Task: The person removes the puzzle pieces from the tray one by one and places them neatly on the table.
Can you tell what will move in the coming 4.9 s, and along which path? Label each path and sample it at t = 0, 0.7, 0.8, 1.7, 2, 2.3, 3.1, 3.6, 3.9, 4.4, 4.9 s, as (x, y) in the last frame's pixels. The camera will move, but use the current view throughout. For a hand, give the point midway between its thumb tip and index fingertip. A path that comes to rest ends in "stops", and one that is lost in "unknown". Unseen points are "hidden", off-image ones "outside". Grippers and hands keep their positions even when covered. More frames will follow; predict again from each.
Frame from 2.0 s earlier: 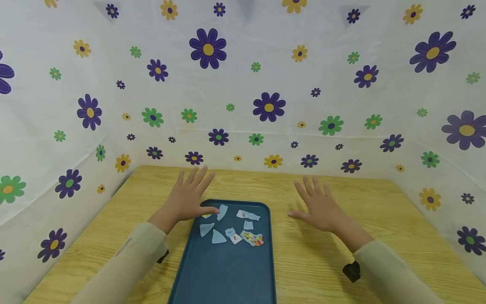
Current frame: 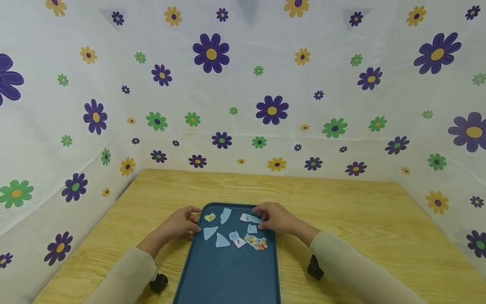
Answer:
long light blue and white puzzle piece: (251, 219) (251, 218) (251, 218) (251, 217) (253, 215) (257, 209) (279, 195) (290, 190) stops
right hand: (256, 217) (256, 217) (256, 217) (256, 215) (258, 213) (263, 208) (283, 194) (292, 189) (296, 186) stops

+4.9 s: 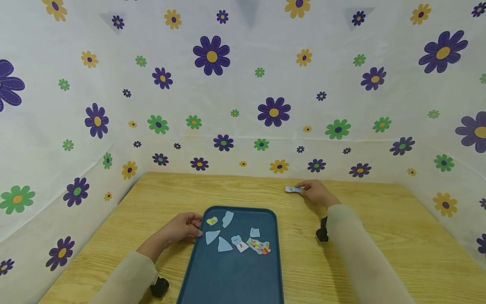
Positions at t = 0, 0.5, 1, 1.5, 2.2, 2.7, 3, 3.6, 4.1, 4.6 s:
right hand: (298, 188) (298, 190) (298, 190) (298, 188) (296, 186) (285, 193) (276, 203) (259, 220) (255, 227) (255, 229)

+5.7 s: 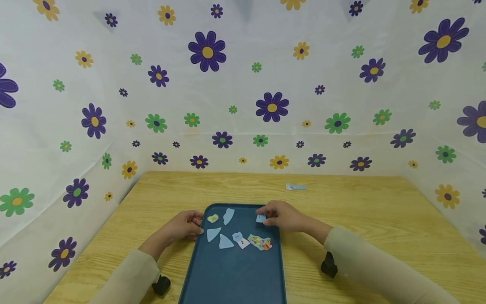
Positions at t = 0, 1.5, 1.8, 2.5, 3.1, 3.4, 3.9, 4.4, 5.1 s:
small square light blue puzzle piece: (261, 219) (295, 197) stops
right hand: (261, 215) (294, 194) (293, 193) (292, 193) (292, 193) (292, 193) (292, 192) (287, 198) (271, 214)

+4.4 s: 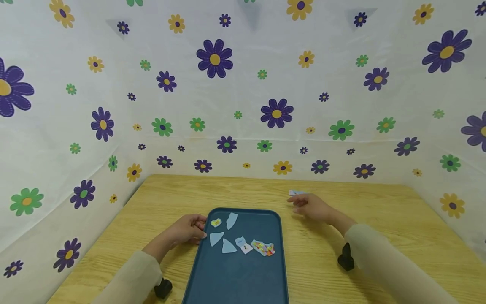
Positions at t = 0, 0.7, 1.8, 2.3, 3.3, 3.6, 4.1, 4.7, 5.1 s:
large multicolored puzzle piece: (264, 248) (264, 248) (264, 248) (263, 248) (263, 246) (264, 244) (271, 232) (290, 217) (298, 213)
right hand: (291, 204) (274, 219) (265, 244) (261, 246) (261, 244) (263, 242) (270, 230) (287, 215) (295, 211)

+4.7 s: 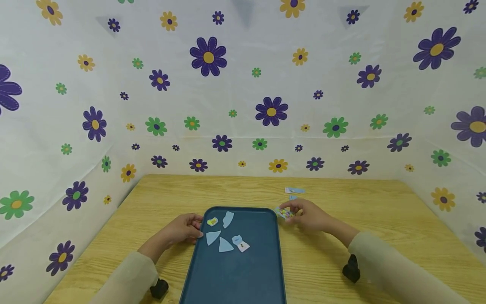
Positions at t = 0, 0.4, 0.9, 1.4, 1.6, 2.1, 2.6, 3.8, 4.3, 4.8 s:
large multicolored puzzle piece: (286, 215) (294, 210) (297, 207) stops
right hand: (283, 213) (291, 209) (294, 206) (295, 205) (295, 205) (296, 206) (295, 205) (293, 202) (278, 207) (258, 218)

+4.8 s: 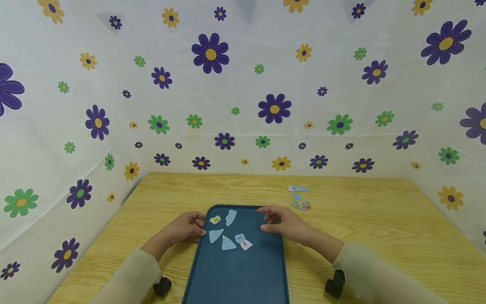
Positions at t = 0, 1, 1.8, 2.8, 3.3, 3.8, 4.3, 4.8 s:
blue and white puzzle piece with red mark: (244, 241) (244, 241) (243, 241) (246, 237) (254, 235) (269, 224) (288, 217) (301, 214)
right hand: (260, 217) (242, 236) (241, 240) (245, 234) (254, 231) (268, 222) (286, 214) (298, 212)

